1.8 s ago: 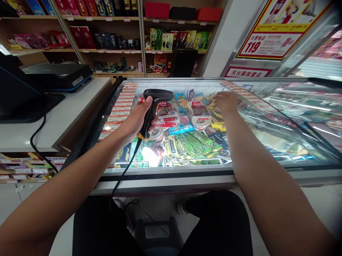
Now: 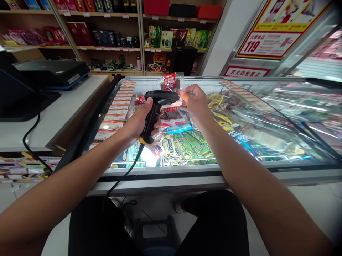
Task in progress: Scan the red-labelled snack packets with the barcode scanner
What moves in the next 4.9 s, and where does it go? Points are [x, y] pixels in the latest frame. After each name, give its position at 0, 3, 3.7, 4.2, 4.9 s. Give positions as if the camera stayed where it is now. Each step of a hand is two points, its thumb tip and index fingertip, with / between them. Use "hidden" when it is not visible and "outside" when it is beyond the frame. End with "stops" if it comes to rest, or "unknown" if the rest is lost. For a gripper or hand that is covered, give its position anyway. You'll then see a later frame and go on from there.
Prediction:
black and yellow barcode scanner: [154, 112] [154, 116] [161, 119] [156, 115] [153, 116]
red-labelled clear snack packet: [171, 91] hidden [179, 96] [209, 99] [208, 104]
left hand: [151, 90]/[163, 111] [156, 100]/[164, 115] [165, 104]/[168, 122] [158, 97]/[165, 117] [154, 101]/[160, 113]

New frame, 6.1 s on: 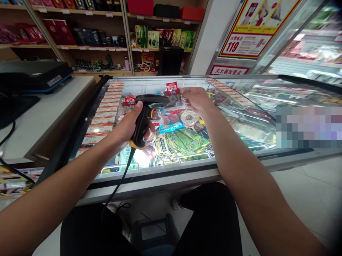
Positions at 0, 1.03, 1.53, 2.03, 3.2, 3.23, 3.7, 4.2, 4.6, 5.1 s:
black and yellow barcode scanner: [144, 115] [139, 112] [146, 120] [146, 121] [137, 110] [135, 108] [132, 105] [131, 103] [133, 107] [133, 107]
red-labelled clear snack packet: [173, 97] [190, 102] stops
red-labelled clear snack packet: hidden [151, 114] [163, 107] [162, 106] hidden hidden [176, 105] stops
left hand: [142, 95]/[156, 116] [135, 91]/[149, 111] [147, 102]/[154, 123] [147, 102]/[155, 122] [133, 87]/[150, 105] [130, 86]/[148, 103] [124, 85]/[145, 102] [123, 86]/[144, 100] [127, 87]/[144, 102] [127, 88]/[144, 102]
right hand: [182, 92]/[181, 94] [158, 105]/[162, 105] [170, 100]/[170, 97] [171, 100]/[170, 96] [164, 109]/[163, 104] [162, 108]/[162, 105] [147, 119]/[156, 111] [155, 113]/[155, 113] [154, 110]/[155, 113] [153, 112]/[153, 108]

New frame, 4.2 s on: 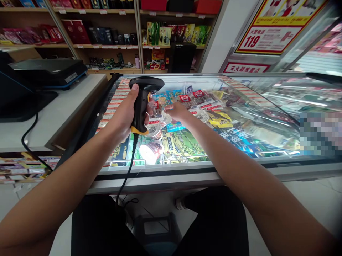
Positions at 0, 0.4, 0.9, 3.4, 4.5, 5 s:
red-labelled clear snack packet: [154, 112] [154, 112] [154, 112] [154, 112] [179, 91] [183, 101]
left hand: [134, 82]/[154, 97] [138, 84]/[154, 99] [138, 85]/[154, 99] [140, 88]/[145, 104] unknown
right hand: [164, 111]/[163, 111] [163, 108]/[163, 111] [162, 110]/[162, 105] [152, 108]/[156, 115] [188, 90]/[190, 96] [156, 106]/[157, 114]

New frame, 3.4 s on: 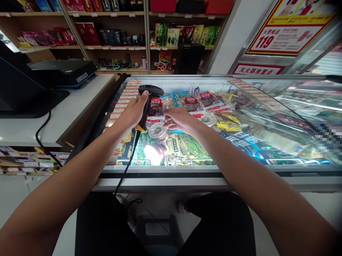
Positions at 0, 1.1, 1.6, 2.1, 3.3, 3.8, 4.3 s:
black and yellow barcode scanner: [146, 105] hidden [145, 107] [155, 111] hidden hidden [151, 107]
red-labelled clear snack packet: [156, 110] [187, 93] [191, 103] hidden hidden hidden hidden
red-labelled clear snack packet: hidden [154, 111] [154, 111] [169, 103] [196, 100] [193, 103] hidden
red-labelled clear snack packet: hidden hidden hidden hidden [152, 112] [152, 112] [172, 98]
right hand: [159, 109]/[162, 116] [196, 92]/[197, 98] [163, 108]/[164, 116] [176, 103]/[175, 104] [207, 96]/[207, 95] [159, 115]/[159, 120] [177, 99]/[181, 101]

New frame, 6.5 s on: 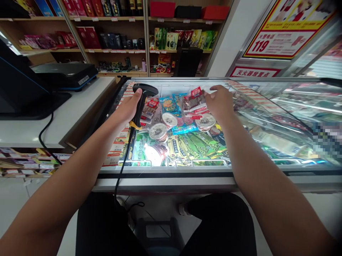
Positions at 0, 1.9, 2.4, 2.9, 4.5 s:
black and yellow barcode scanner: [141, 102] [145, 109] [149, 111] [153, 112] hidden
red-labelled clear snack packet: [150, 111] [197, 99] [197, 103] hidden hidden
red-labelled clear snack packet: hidden [154, 120] [154, 120] [173, 100] [200, 103]
left hand: [141, 88]/[145, 100] [148, 95]/[147, 108] unknown
right hand: [206, 94]/[208, 89] [207, 94]/[207, 101] [161, 119]/[165, 126] [178, 99]/[178, 103] [169, 111]/[169, 110]

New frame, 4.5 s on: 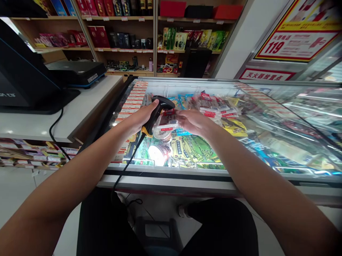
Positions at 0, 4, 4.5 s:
red-labelled clear snack packet: [168, 120] [200, 111] [185, 110]
right hand: [175, 112]/[175, 111] [216, 95]/[217, 96] [220, 107]/[227, 104]

